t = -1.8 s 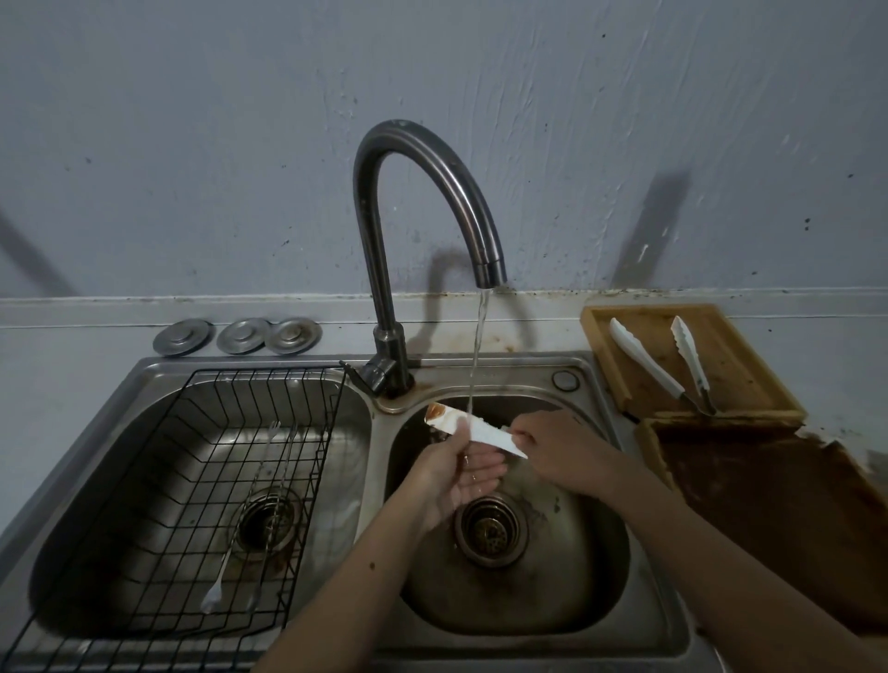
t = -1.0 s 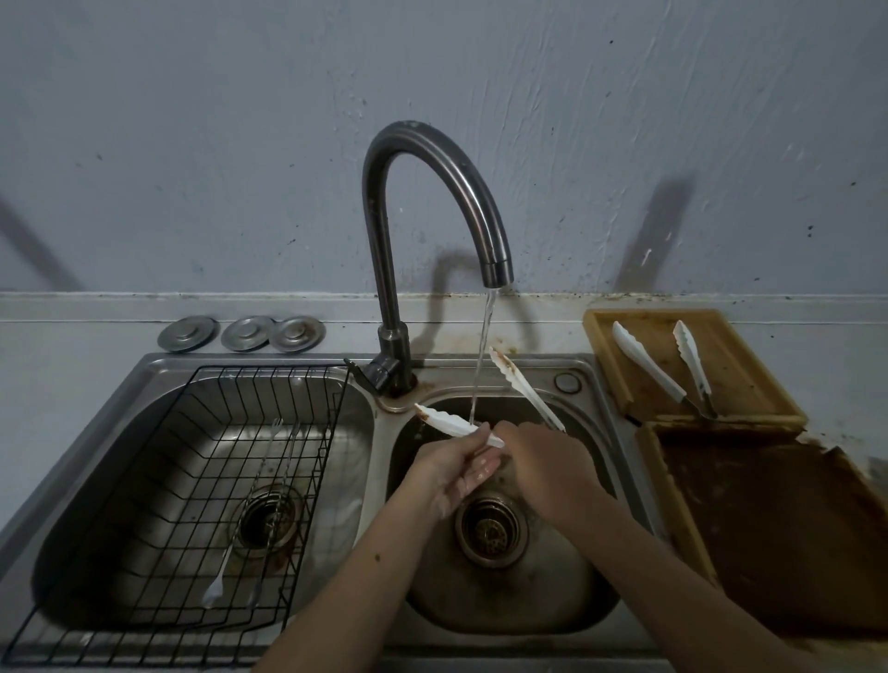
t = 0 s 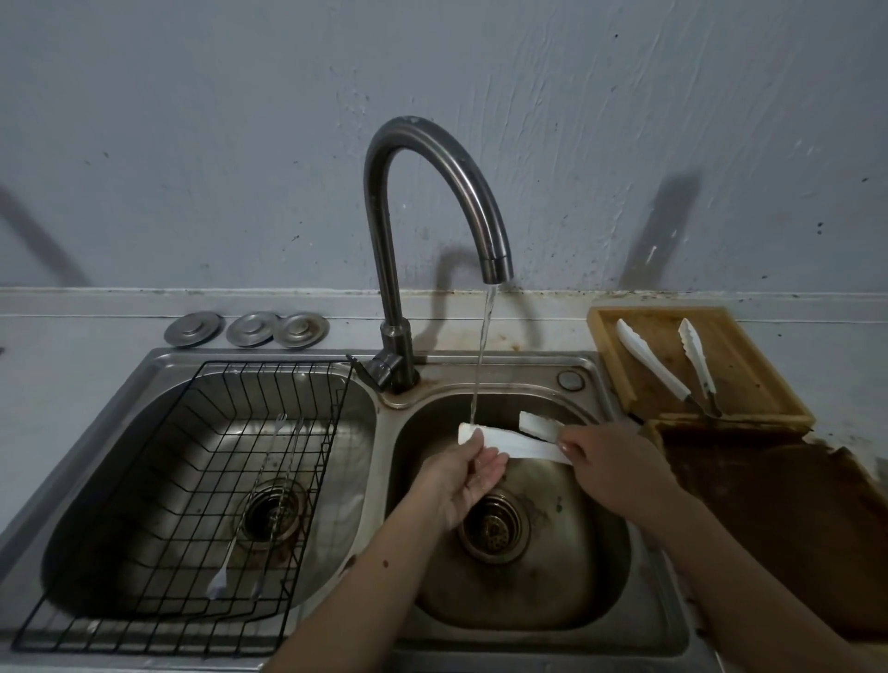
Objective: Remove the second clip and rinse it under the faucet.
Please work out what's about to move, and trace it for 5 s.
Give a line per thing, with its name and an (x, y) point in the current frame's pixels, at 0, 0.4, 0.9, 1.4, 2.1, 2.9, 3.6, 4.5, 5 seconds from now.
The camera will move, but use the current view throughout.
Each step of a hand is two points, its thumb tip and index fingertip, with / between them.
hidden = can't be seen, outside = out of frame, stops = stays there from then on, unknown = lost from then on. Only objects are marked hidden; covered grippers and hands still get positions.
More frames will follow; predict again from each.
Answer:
white tongs with metal hinge: (541, 444) (540, 438) (538, 425) (545, 423) (543, 417) (540, 424) (535, 445) (457, 405) (463, 382)
left hand: (489, 434)/(498, 449) (478, 415)/(491, 442) (474, 411)/(486, 432) (458, 406)/(474, 422) (454, 413)/(460, 404) (445, 380)/(466, 373) (441, 397)/(458, 407) (472, 423)/(481, 415) (459, 378)/(482, 390)
right hand: (562, 437)/(559, 458) (558, 437)/(555, 455) (557, 430)/(557, 451) (540, 439)/(540, 443) (559, 470)/(556, 447) (554, 452)/(547, 462) (550, 484)/(534, 463) (470, 409)/(462, 432) (465, 406)/(450, 412)

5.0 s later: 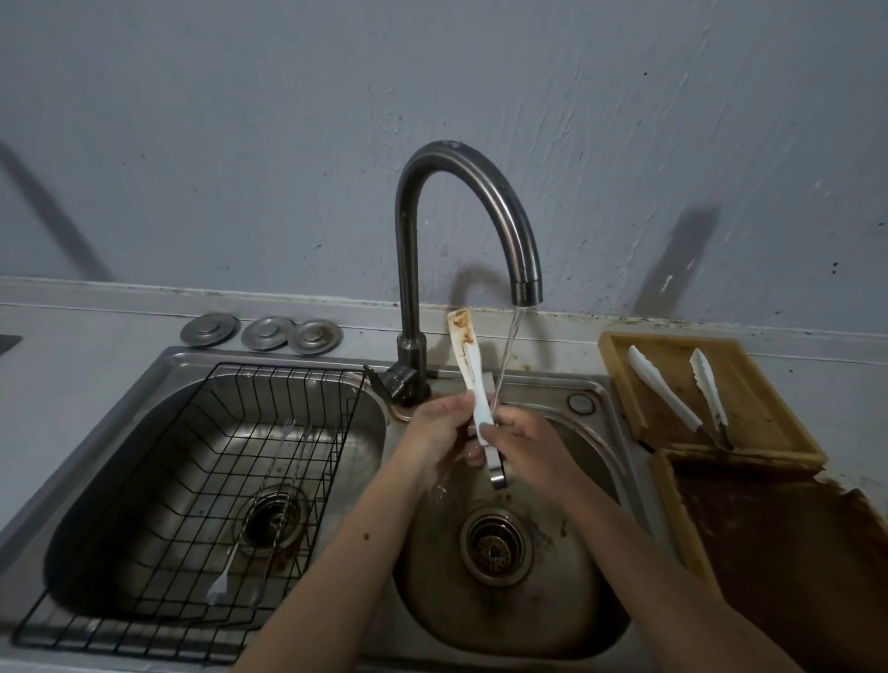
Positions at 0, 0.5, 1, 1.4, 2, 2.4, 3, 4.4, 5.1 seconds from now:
white tongs with metal hinge: (479, 400) (492, 409) (515, 464) (512, 475) (531, 489) (542, 485) (550, 491) (568, 454) (560, 450)
left hand: (475, 395)/(496, 408) (503, 433)/(506, 421) (516, 461)/(517, 466) (506, 461)/(514, 478) (477, 423)/(532, 487) (471, 430)/(527, 479) (478, 449)/(484, 456) (491, 434)/(486, 421) (479, 398)/(483, 423)
right hand: (480, 424)/(464, 429) (499, 431)/(495, 447) (525, 465)/(537, 495) (521, 478)/(531, 507) (550, 497)/(557, 526) (563, 496)/(569, 523) (565, 512)/(580, 540) (591, 460)/(592, 457) (569, 453)/(568, 453)

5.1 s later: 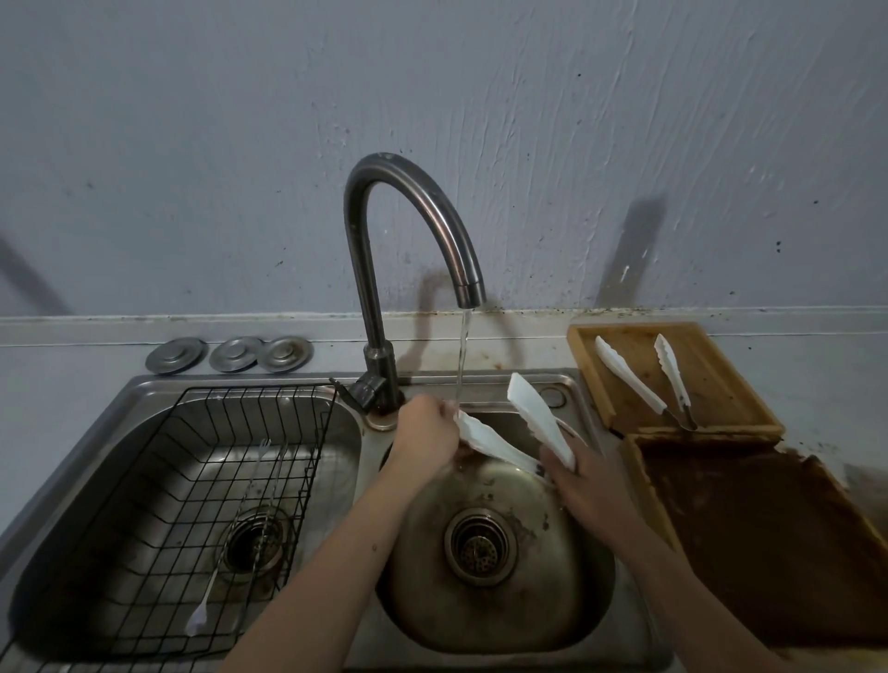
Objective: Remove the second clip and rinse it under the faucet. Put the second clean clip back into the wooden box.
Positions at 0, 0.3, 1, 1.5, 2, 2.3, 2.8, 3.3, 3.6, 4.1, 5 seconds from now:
white tongs with metal hinge: (529, 444) (512, 450) (486, 465) (474, 439) (459, 418) (457, 420) (432, 457) (460, 439) (481, 429) (473, 482) (507, 505)
metal faucet lever: (347, 395) (347, 395) (347, 395) (347, 395) (347, 395) (347, 395) (347, 395) (347, 387) (354, 371) stops
left hand: (447, 400)/(453, 425) (469, 413)/(479, 374) (463, 406)/(470, 413) (422, 437)/(444, 446) (446, 439)/(477, 443) (434, 442)/(453, 447) (388, 422)/(388, 429) (355, 386)/(344, 387) (365, 392)/(345, 372) (366, 394)/(347, 373) (389, 402)/(343, 380)
right hand: (538, 447)/(537, 447) (536, 436)/(502, 477) (498, 455)/(497, 505) (494, 405)/(491, 412) (440, 365)/(445, 375) (447, 377)/(461, 389) (429, 457)/(448, 456) (461, 412)/(447, 457) (480, 405)/(471, 444) (471, 479)/(487, 489) (496, 502)/(521, 502)

